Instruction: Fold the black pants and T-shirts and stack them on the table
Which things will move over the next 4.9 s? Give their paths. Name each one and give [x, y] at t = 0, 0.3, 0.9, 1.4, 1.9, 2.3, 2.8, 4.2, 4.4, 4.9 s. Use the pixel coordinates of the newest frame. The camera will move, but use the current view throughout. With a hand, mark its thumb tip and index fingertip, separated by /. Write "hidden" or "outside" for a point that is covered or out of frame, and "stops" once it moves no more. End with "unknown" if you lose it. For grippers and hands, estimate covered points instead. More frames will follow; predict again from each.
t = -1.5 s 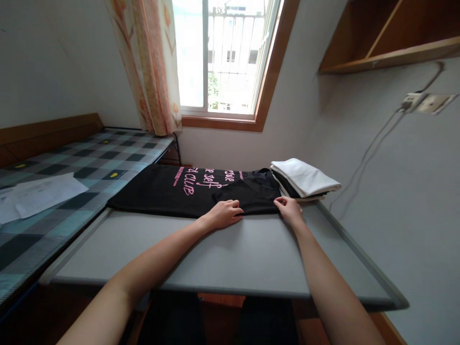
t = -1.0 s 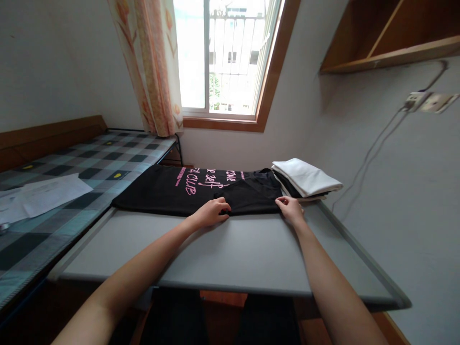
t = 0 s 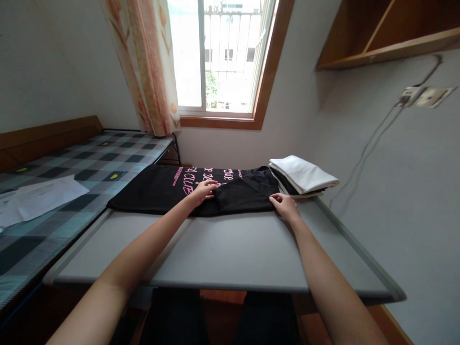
left hand: [218, 187]/[219, 183] [224, 187]/[227, 181] [223, 187]/[231, 185] [236, 210]/[234, 208] [227, 211]/[229, 211] [226, 208]/[228, 208] [228, 214]/[229, 213] [225, 210]/[225, 210] [225, 210]/[225, 207] [224, 214]/[225, 210]

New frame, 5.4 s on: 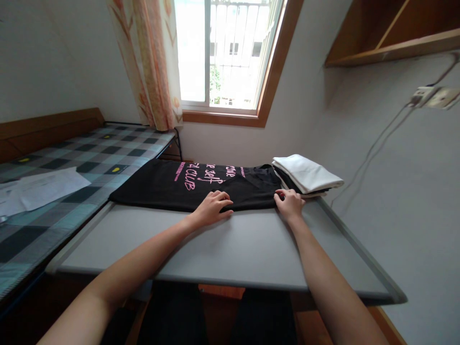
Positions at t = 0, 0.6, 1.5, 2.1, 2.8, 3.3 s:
left hand: [233, 212]/[234, 206] [236, 215]/[238, 204] [224, 205]/[223, 193] [229, 212]/[231, 211] [228, 212]/[230, 209] [200, 210]/[214, 204]
right hand: [276, 194]/[275, 193] [245, 204]/[243, 194] [260, 196]/[258, 191] [275, 195]/[277, 200] [276, 196]/[279, 202] [262, 206]/[261, 207]

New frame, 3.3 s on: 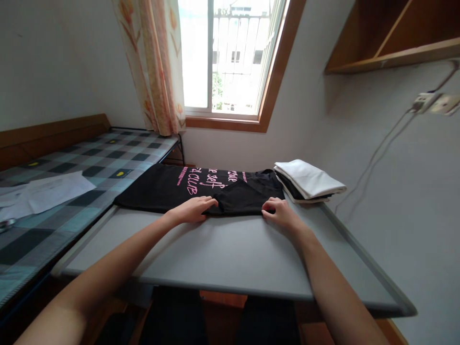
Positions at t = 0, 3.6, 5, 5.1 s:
left hand: [203, 214]/[216, 209] [132, 188]/[129, 190] [130, 182]/[128, 185] [130, 182]/[128, 185]
right hand: [264, 211]/[263, 212] [287, 200]/[285, 200] [273, 200]/[277, 204] [273, 200]/[277, 204]

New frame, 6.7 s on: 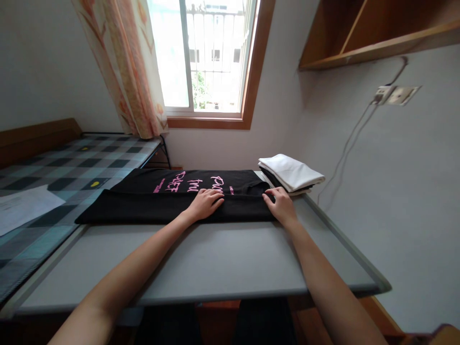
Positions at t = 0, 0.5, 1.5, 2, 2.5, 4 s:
left hand: [223, 200]/[224, 198] [216, 196]/[217, 193] [213, 192]/[213, 193] [226, 198]/[226, 195] [232, 207]/[232, 200] [130, 191]/[115, 184]
right hand: [262, 196]/[262, 194] [244, 207]/[244, 198] [263, 196]/[263, 197] [262, 196]/[267, 197] [252, 196]/[253, 192] [241, 207]/[243, 195]

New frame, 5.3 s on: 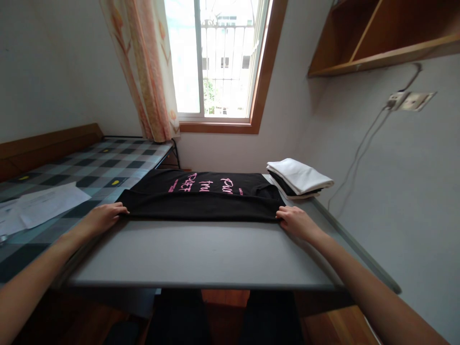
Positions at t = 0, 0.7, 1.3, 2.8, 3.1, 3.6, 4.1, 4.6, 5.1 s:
black T-shirt with pink lettering: [202, 196] [202, 207] [203, 209] [205, 214] [205, 213] [204, 211] [203, 208] [204, 212] [205, 212]
left hand: [125, 220]/[136, 218] [116, 239]/[115, 236] [214, 204]/[215, 195] [220, 206]/[219, 196] stops
right hand: [284, 220]/[278, 222] [299, 249]/[295, 248] [231, 206]/[224, 201] [250, 171]/[251, 171] [251, 169]/[249, 167] [247, 175]/[247, 175] [241, 171]/[234, 171] [255, 182]/[260, 178] [261, 183]/[258, 180]

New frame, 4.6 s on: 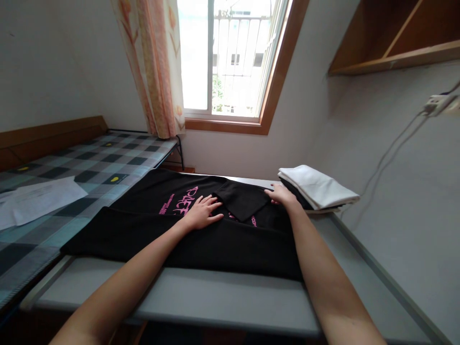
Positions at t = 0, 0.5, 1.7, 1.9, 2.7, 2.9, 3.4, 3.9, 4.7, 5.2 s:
right hand: [265, 191]/[270, 185] [272, 192]/[268, 187] [266, 188]/[265, 188] [247, 190]/[253, 184] unknown

